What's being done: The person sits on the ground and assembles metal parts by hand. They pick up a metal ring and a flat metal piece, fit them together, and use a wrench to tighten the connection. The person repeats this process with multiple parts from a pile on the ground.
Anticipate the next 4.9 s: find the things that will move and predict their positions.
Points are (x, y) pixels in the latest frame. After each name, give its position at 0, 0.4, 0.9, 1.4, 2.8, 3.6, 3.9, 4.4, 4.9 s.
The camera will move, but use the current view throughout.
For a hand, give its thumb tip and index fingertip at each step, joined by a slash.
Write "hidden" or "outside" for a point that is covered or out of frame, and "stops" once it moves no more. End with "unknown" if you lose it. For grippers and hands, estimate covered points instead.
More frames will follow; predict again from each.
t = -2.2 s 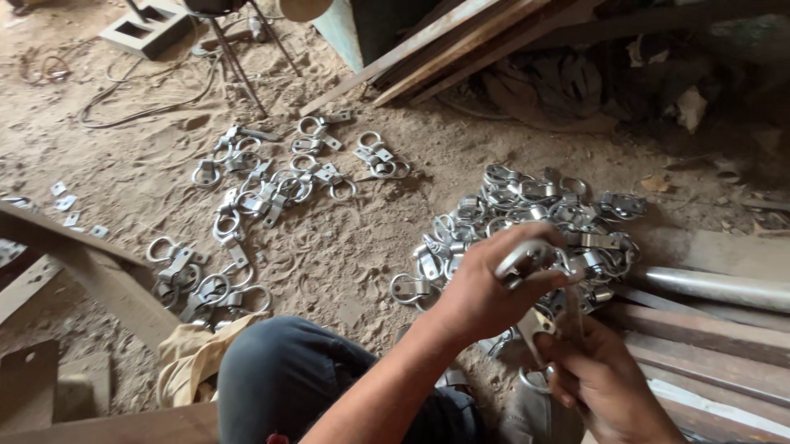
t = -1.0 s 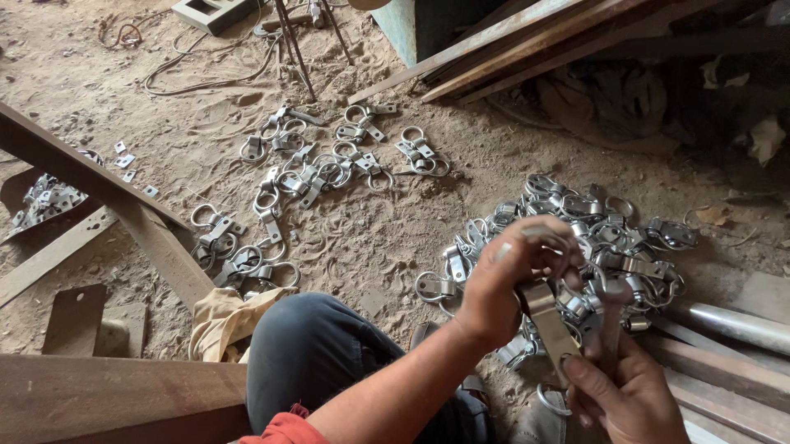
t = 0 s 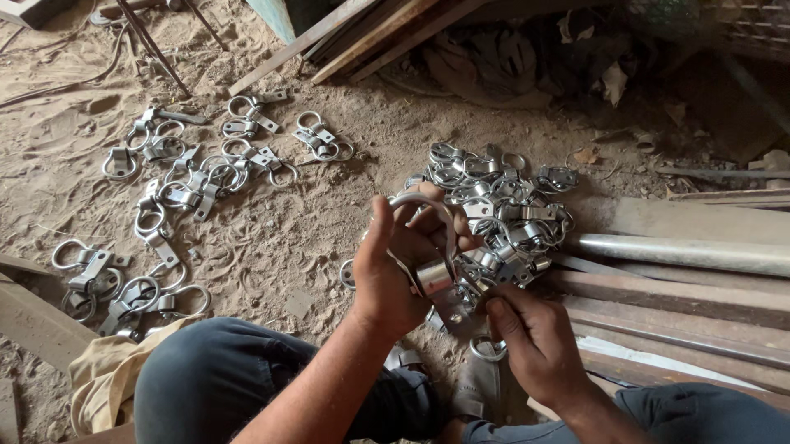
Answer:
metal ring with hinged flat bracket: (432, 268) (438, 274) (460, 280) (451, 290) (430, 263) (442, 270) (484, 311) (436, 270) (429, 267)
open-end steel wrench: (484, 302) (479, 312) (493, 303) (482, 315) (546, 277) (489, 291) (523, 269) (516, 275) (480, 289)
left hand: (375, 195)/(441, 195) (395, 198)/(444, 198) (395, 203)/(454, 187) (390, 209)/(440, 208) (369, 192)/(433, 190) (467, 246)/(473, 217) (516, 344)/(513, 274) (420, 227)/(453, 216) (367, 198)/(425, 197)
right hand: (491, 302)/(482, 314) (484, 307)/(476, 322) (494, 305)/(491, 341) (492, 314)/(482, 352) (519, 304)/(506, 307) (476, 328)/(474, 322) (511, 305)/(497, 301) (482, 308)/(486, 303) (453, 314)/(457, 311)

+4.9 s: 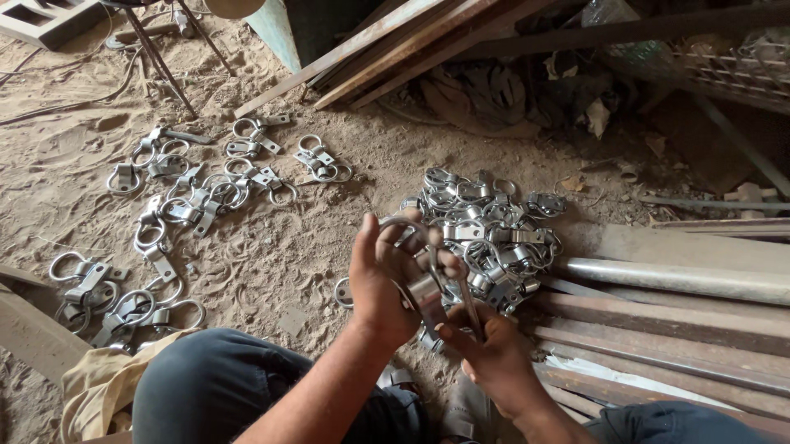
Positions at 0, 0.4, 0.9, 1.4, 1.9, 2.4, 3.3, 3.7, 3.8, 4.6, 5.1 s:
metal ring with hinged flat bracket: (421, 282) (416, 276) (418, 278) (421, 283) (423, 285) (416, 278) (464, 295) (441, 292) (442, 292) (409, 280) (414, 282)
open-end steel wrench: (469, 306) (466, 308) (459, 299) (455, 304) (460, 308) (479, 307) (521, 288) (512, 291) (509, 291) (494, 304) (470, 319)
left hand: (366, 216)/(418, 217) (352, 215)/(410, 209) (368, 215)/(425, 217) (380, 220)/(430, 223) (370, 215)/(420, 216) (350, 211)/(409, 210) (466, 317)/(489, 275) (421, 271)/(466, 244) (431, 278)/(467, 247) (340, 215)/(408, 211) (350, 210)/(420, 211)
right hand: (444, 329)/(447, 327) (448, 326)/(442, 325) (476, 317)/(456, 316) (469, 323)/(455, 327) (472, 324)/(459, 327) (486, 318)/(459, 337) (508, 311)/(502, 313) (500, 316)/(490, 314) (504, 316)/(486, 314) (457, 342)/(464, 327) (480, 325)/(467, 319)

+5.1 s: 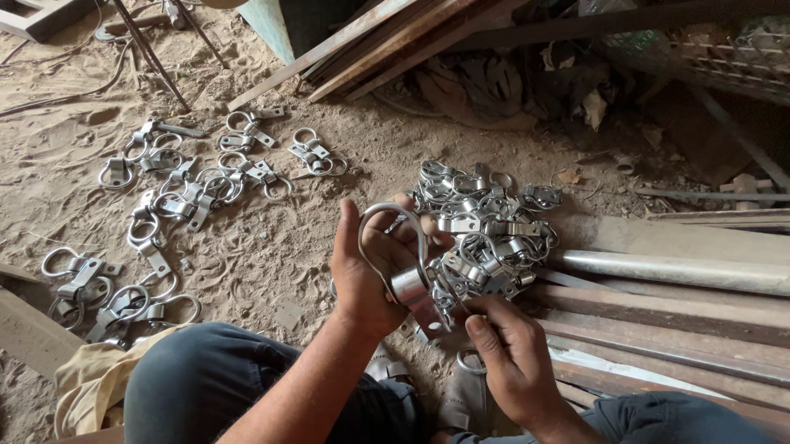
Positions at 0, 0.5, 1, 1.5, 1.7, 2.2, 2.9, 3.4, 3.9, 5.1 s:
metal ring with hinged flat bracket: (406, 274) (413, 278) (417, 281) (419, 285) (414, 281) (404, 271) (417, 276) (402, 266) (406, 270) (415, 279)
open-end steel wrench: (463, 311) (450, 300) (456, 305) (458, 307) (458, 306) (481, 289) (498, 284) (480, 288) (458, 296) (451, 297)
left hand: (341, 201)/(412, 203) (365, 215)/(426, 217) (362, 206)/(424, 211) (366, 210)/(424, 212) (354, 207)/(415, 206) (355, 212)/(394, 203) (409, 238)/(434, 223) (334, 201)/(394, 198) (342, 204)/(406, 204) (370, 212)/(418, 214)
right hand: (472, 316)/(461, 311) (466, 318)/(448, 325) (473, 317)/(458, 322) (472, 319)/(462, 322) (468, 321)/(454, 330) (468, 318)/(461, 317) (481, 311)/(477, 303) (474, 314)/(461, 315) (472, 316)/(457, 312) (465, 319)/(451, 323)

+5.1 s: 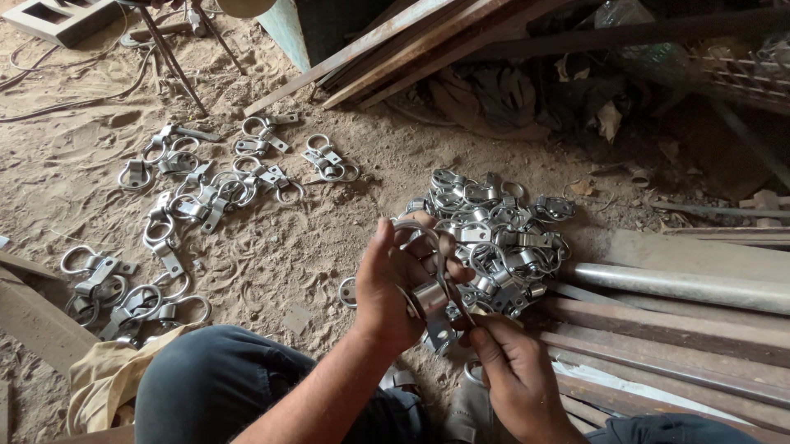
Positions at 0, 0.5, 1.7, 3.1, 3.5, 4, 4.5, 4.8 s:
metal ring with hinged flat bracket: (427, 290) (427, 290) (423, 281) (436, 270) (428, 287) (410, 264) (424, 284) (420, 282)
open-end steel wrench: (462, 308) (463, 311) (502, 306) (554, 292) (500, 301) (558, 295) (548, 298) (482, 319)
left hand: (384, 221)/(431, 224) (383, 223)/(431, 222) (395, 232)/(435, 220) (449, 276)/(466, 252) (371, 218)/(439, 225) (350, 216)/(423, 219) (392, 233)/(450, 233) (361, 207)/(429, 218)
right hand: (476, 332)/(461, 334) (474, 329)/(461, 332) (510, 310)/(484, 331) (572, 302)/(530, 306) (502, 324)/(480, 298) (588, 309)/(545, 330) (574, 301)/(519, 319) (490, 327)/(468, 337)

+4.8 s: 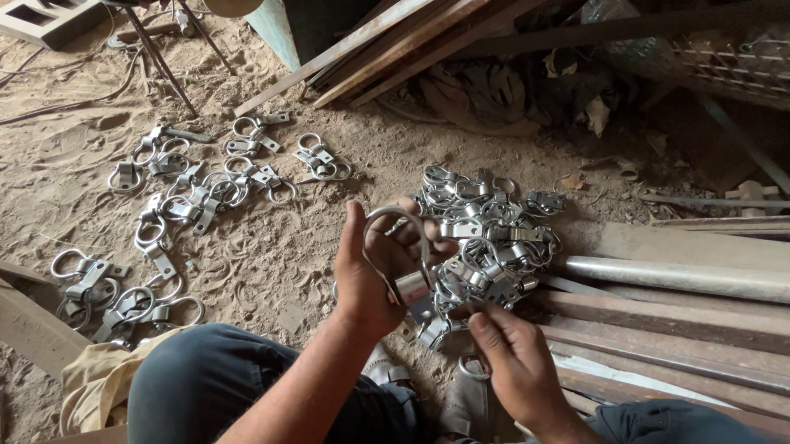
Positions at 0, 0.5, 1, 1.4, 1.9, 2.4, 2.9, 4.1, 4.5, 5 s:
metal ring with hinged flat bracket: (409, 274) (419, 285) (419, 284) (417, 280) (453, 278) (434, 286) (426, 283) (403, 259) (420, 285) (445, 299)
open-end steel wrench: (472, 310) (458, 308) (452, 306) (466, 317) (563, 283) (550, 292) (527, 288) (527, 278) (496, 320) (540, 278)
left hand: (349, 200)/(416, 211) (369, 209)/(429, 218) (377, 215)/(424, 219) (358, 214)/(415, 213) (440, 264)/(470, 250) (413, 244)/(457, 234) (401, 236)/(450, 231) (347, 200)/(417, 206) (361, 214)/(428, 221) (454, 289)/(464, 255)
right hand: (478, 317)/(458, 328) (464, 322)/(447, 316) (460, 324)/(446, 329) (464, 334)/(441, 330) (605, 291)/(554, 314) (586, 302)/(525, 307) (521, 291)/(501, 282) (523, 297)/(503, 300) (499, 307)/(478, 321) (553, 290)/(522, 303)

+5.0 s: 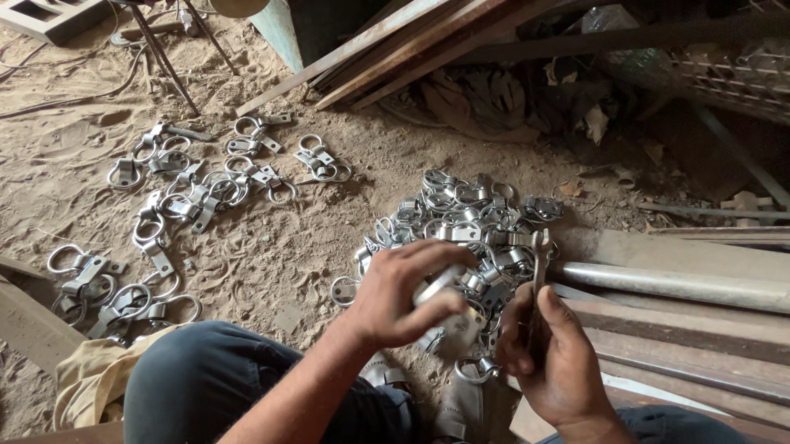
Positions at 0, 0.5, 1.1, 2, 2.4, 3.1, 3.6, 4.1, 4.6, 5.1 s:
metal ring with hinged flat bracket: (444, 300) (406, 263) (423, 284) (408, 263) (411, 273) (415, 257) (422, 282) (412, 268) (423, 291) (444, 299)
open-end steel wrench: (538, 281) (598, 312) (511, 276) (508, 274) (473, 314) (538, 266) (511, 272) (527, 304) (495, 281) (568, 256)
left hand: (453, 290)/(464, 257) (357, 208)/(412, 210) (361, 211)/(429, 219) (352, 208)/(419, 210) (345, 211)/(411, 212) (399, 222)/(440, 229) (379, 216)/(434, 217) (373, 209)/(434, 214) (375, 207)/(444, 224) (436, 289)/(465, 260)
right hand: (550, 293)/(520, 306) (581, 322)/(547, 319) (499, 304)/(471, 306) (513, 307)/(491, 321) (483, 324)/(477, 331) (533, 301)/(511, 326) (507, 308)/(487, 328) (529, 314)/(519, 313) (514, 305)/(493, 317) (559, 288)/(528, 301)

